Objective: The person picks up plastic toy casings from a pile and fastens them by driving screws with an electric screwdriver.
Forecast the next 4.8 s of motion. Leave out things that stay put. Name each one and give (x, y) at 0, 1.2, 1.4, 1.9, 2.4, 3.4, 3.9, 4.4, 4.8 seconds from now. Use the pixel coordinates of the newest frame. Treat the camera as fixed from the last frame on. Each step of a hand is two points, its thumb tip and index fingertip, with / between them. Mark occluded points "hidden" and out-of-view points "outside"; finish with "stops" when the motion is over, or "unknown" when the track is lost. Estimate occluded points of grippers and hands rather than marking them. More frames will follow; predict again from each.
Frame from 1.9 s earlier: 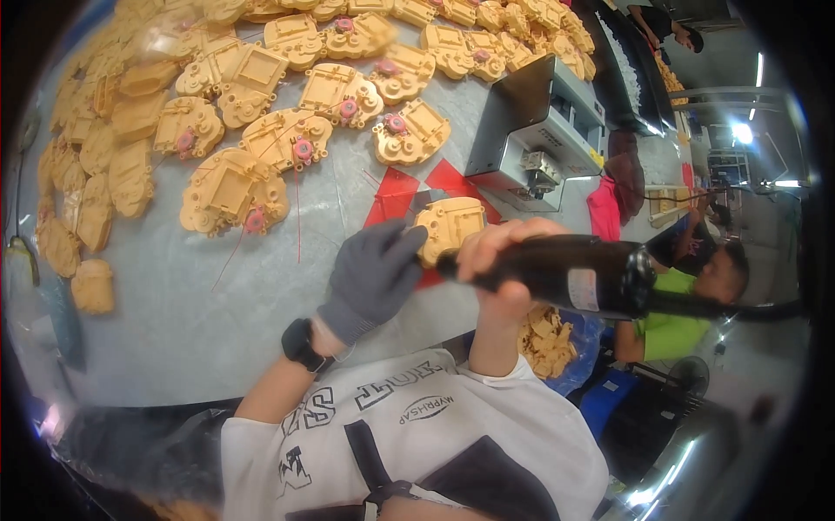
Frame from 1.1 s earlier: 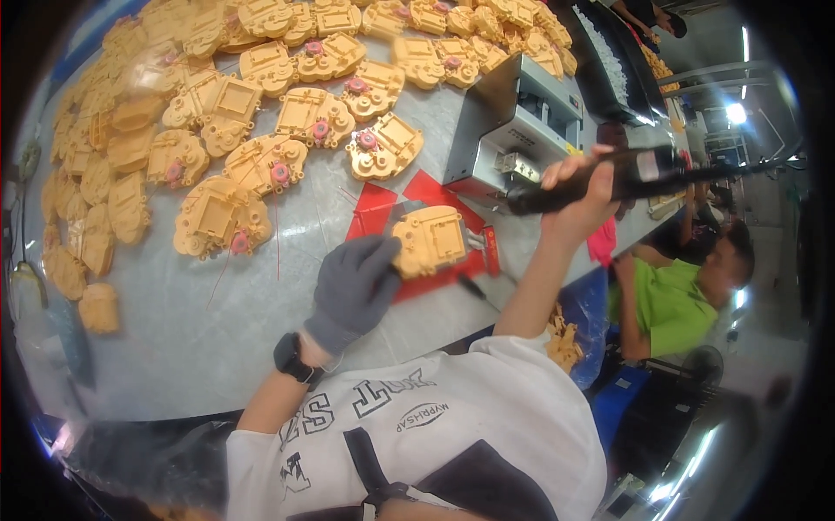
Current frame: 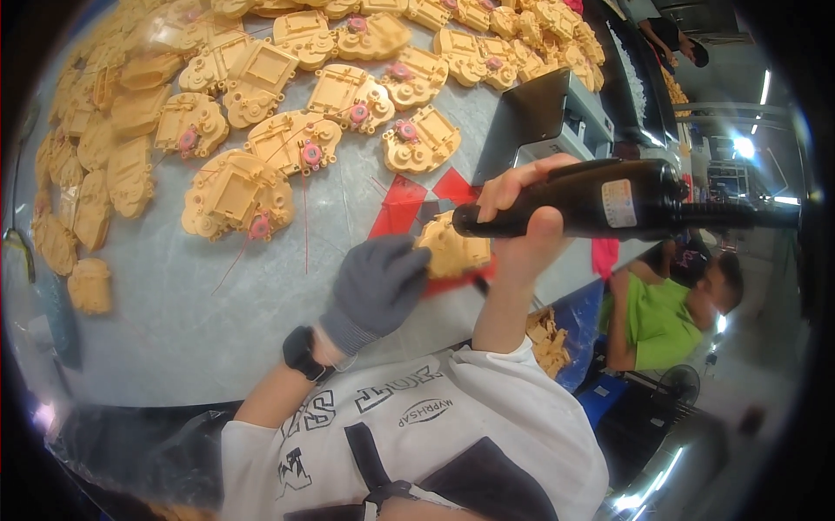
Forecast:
black electric screwdriver: (574, 202) (601, 279) (598, 280) (591, 283) (598, 292) (611, 289) (605, 273) (601, 270) (597, 287)
yellow plastic toy casing: (224, 193) (224, 193) (224, 193) (162, 205) (450, 240) stops
right hand: (549, 218)/(538, 159) (643, 291)/(629, 246) unknown

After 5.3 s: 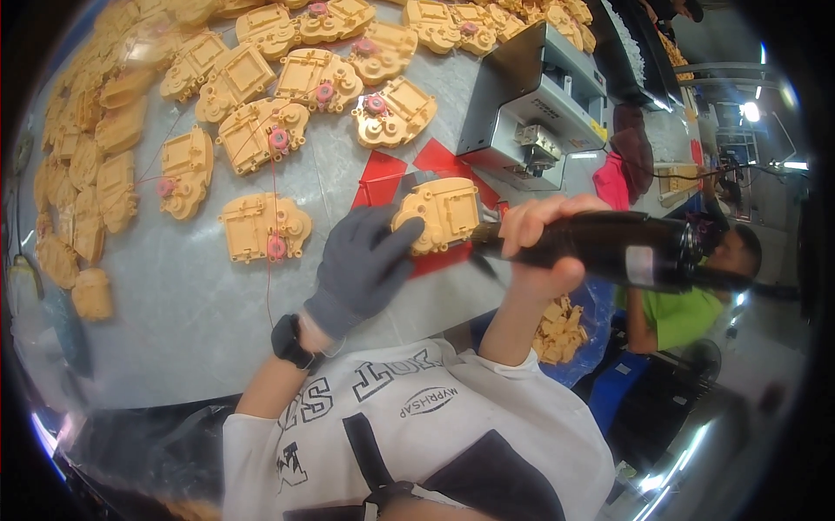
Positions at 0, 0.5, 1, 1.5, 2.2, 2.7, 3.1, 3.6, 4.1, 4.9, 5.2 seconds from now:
black electric screwdriver: (594, 245) (653, 178) (597, 275) (562, 266) (539, 253) (632, 147) (625, 226) (568, 164) (543, 140) (589, 506) outside
yellow plastic toy casing: (437, 215) (437, 218) (438, 216) (434, 216) (432, 211) (442, 215) (437, 216) (433, 218) (431, 217) (437, 220) (69, 416)
left hand: (402, 261)/(415, 223) (399, 263)/(412, 222) (399, 262)/(413, 219) (402, 265)/(412, 221) (398, 264)/(410, 223) (398, 261)/(411, 218) (397, 263)/(410, 220) (398, 257)/(410, 217) (398, 260)/(409, 220) (410, 246)/(394, 212) (103, 331)/(110, 285)
right hand: (570, 278)/(564, 204) (677, 169)/(662, 142) (614, 325)/(596, 224) (555, 311)/(539, 211) (489, 304)/(502, 211) (636, 125)/(635, 115) (634, 239)/(614, 151) (549, 173)/(538, 104) (482, 147)/(506, 102) outside outside

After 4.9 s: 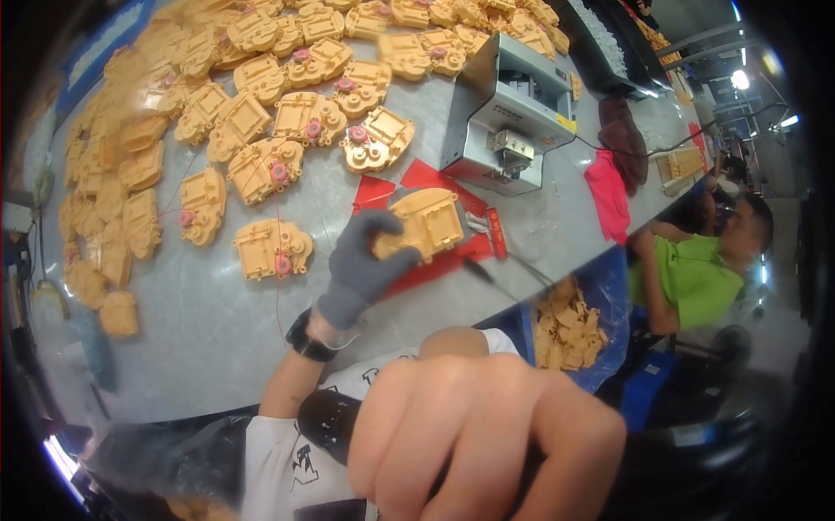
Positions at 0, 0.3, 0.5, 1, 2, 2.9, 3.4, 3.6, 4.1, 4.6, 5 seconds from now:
black electric screwdriver: (535, 456) (517, 507) (502, 519) (478, 507) (578, 380) (645, 417) (580, 512) outside (658, 430) outside outside
yellow plastic toy casing: (420, 225) (92, 369) hidden hidden hidden hidden hidden hidden hidden hidden hidden
yellow plastic toy casing: (273, 249) (273, 249) (273, 249) (280, 231) (430, 220) (424, 210) (431, 214) (436, 214) (430, 222) (437, 222) (443, 225)
left hand: (405, 255)/(389, 226) (133, 330)/(142, 289) (107, 378)/(107, 341) (328, 256)/(307, 207) (428, 242)/(405, 209) (416, 247)/(399, 209) (451, 241)/(445, 189) (441, 242)/(429, 184) (440, 253)/(423, 197) (434, 252)/(419, 198) (436, 262)/(422, 207)
right hand: outside outside outside outside (613, 456)/(623, 396) outside outside outside (702, 490)/(722, 479) unknown

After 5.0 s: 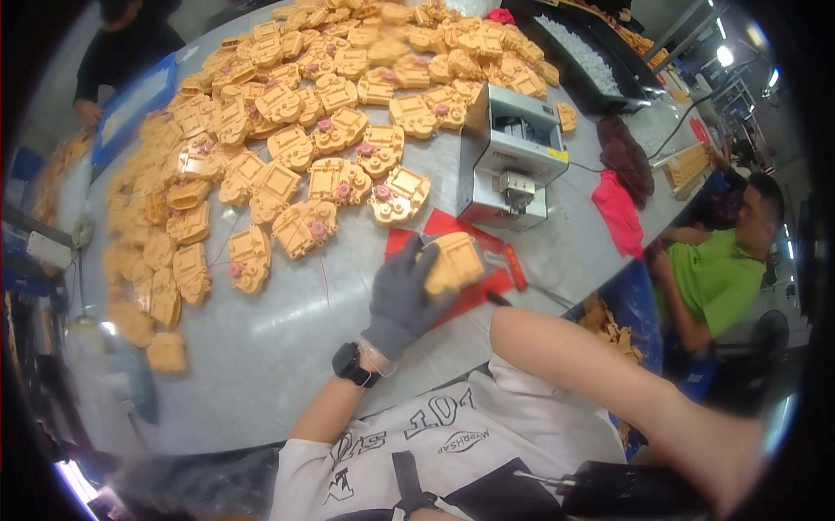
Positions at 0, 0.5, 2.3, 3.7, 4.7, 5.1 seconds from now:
black electric screwdriver: (639, 495) (637, 303) (545, 228) (512, 258) stops
left hand: (448, 296)/(428, 250) (469, 284)/(446, 235) (427, 308)/(415, 266) (428, 320)/(424, 304) (427, 320)/(425, 302) (431, 320)/(427, 295)
right hand: (708, 482)/(695, 498) (678, 350)/(702, 265) (532, 239)/(529, 198) (510, 284)/(507, 228) (510, 282)/(506, 226) (520, 280)/(515, 225)

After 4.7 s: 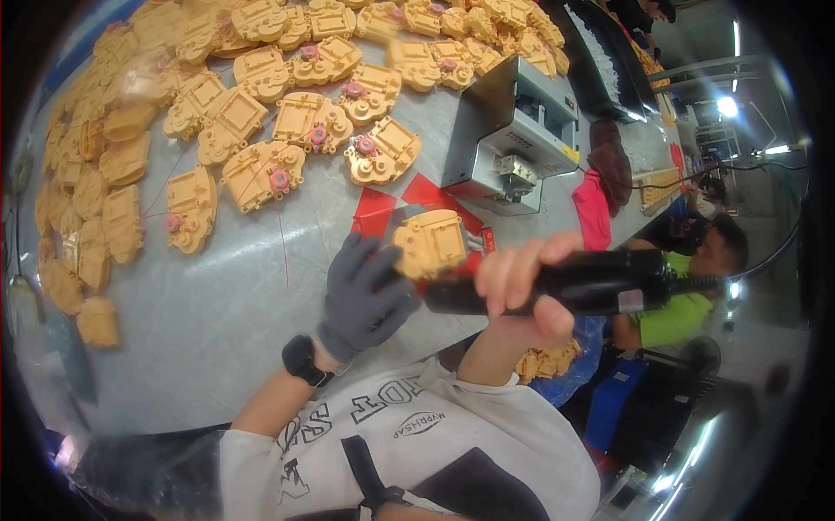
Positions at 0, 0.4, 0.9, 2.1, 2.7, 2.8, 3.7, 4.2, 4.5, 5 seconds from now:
black electric screwdriver: (552, 284) (556, 287) (577, 274) (562, 261) (589, 263) (568, 311) (516, 288) (607, 239) (602, 173) (566, 240)
left hand: (404, 303)/(407, 285) (409, 305)/(412, 278) (410, 294)/(408, 251) (405, 292)/(404, 245) stops
right hand: (542, 310)/(556, 248) (554, 311)/(565, 249) (551, 279)/(572, 229) (533, 264)/(555, 225) (572, 255)/(593, 214) (535, 324)/(573, 275) (439, 281)/(482, 251) (596, 217)/(616, 194) (581, 147)/(599, 141) (517, 228)/(558, 186)

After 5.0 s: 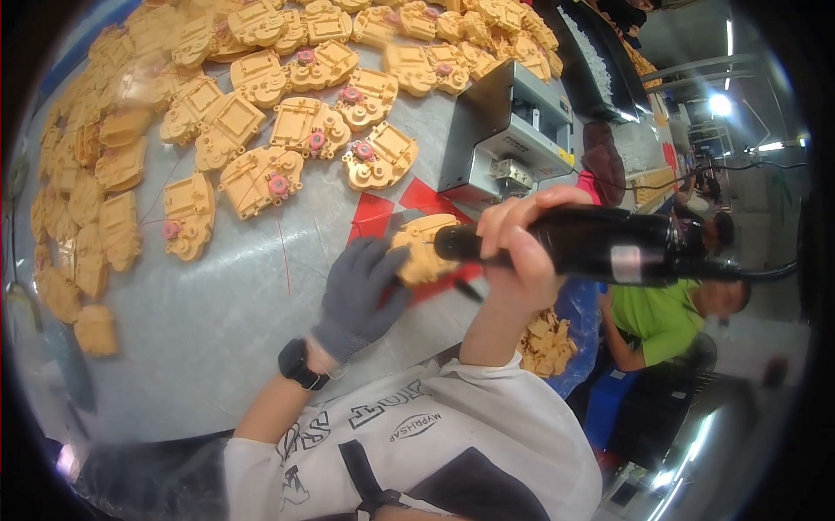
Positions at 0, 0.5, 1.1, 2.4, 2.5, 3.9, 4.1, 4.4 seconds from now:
black electric screwdriver: (564, 244) (529, 203) (521, 180) (517, 202) (521, 201) (545, 237) stops
yellow plastic toy casing: (425, 249) (425, 251) (425, 252) (422, 254) (423, 254) (99, 501) hidden hidden
right hand: (515, 233)/(555, 191) (467, 196)/(500, 156) (455, 184)/(486, 146) (441, 211)/(477, 166) (445, 209)/(482, 164) (531, 218)/(548, 202) stops

